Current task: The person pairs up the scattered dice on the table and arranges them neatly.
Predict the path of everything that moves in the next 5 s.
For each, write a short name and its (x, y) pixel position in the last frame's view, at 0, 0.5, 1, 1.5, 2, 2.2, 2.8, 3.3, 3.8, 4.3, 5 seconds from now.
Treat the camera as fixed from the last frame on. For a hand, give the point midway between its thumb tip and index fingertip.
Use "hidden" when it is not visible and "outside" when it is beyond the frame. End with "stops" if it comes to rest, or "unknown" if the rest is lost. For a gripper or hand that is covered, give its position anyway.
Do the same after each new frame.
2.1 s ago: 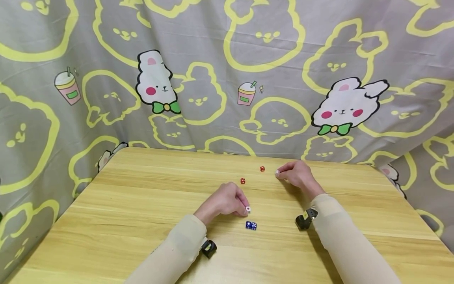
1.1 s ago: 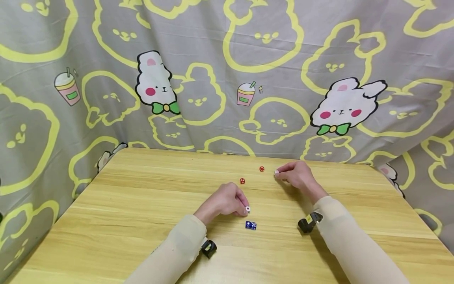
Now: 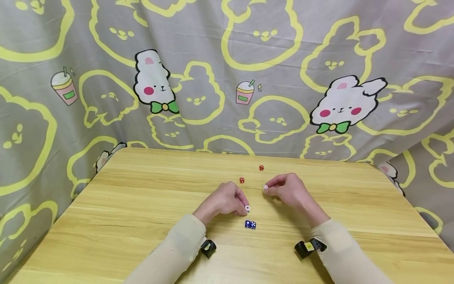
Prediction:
white die: (265, 187) (259, 201) (255, 210) stops
right hand: (265, 190) (259, 204) (256, 214) stops

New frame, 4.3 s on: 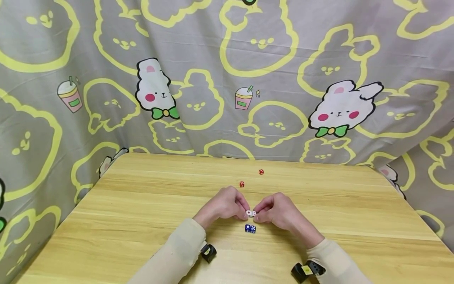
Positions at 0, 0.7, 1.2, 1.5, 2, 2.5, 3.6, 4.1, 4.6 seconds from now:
red die: (242, 185) (242, 185) (242, 185) (242, 185) (242, 185) (242, 184) (242, 184) (245, 189) (248, 196)
left hand: (248, 218) (249, 217) (248, 212) (246, 202) (242, 188) (242, 186) (243, 187) (246, 193) (249, 200)

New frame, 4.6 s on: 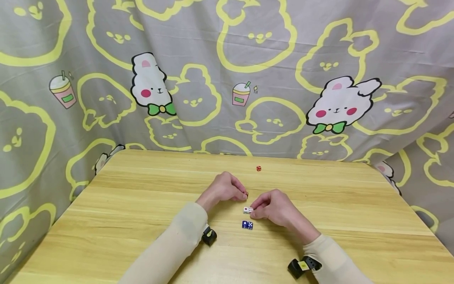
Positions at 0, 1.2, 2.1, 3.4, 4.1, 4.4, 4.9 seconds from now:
right hand: (252, 215) (251, 215) (251, 215) (261, 187) (263, 172) (261, 171) (259, 171)

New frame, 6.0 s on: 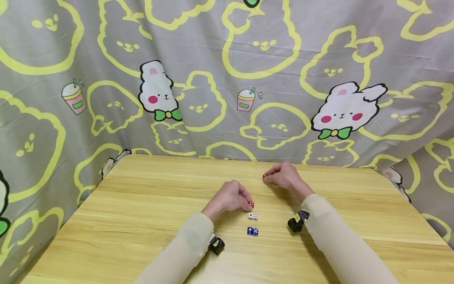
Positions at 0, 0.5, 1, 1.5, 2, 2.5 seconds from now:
red die: (265, 177) (265, 182) (261, 193) (258, 203) stops
right hand: (265, 179) (265, 184) (262, 196) (259, 207) stops

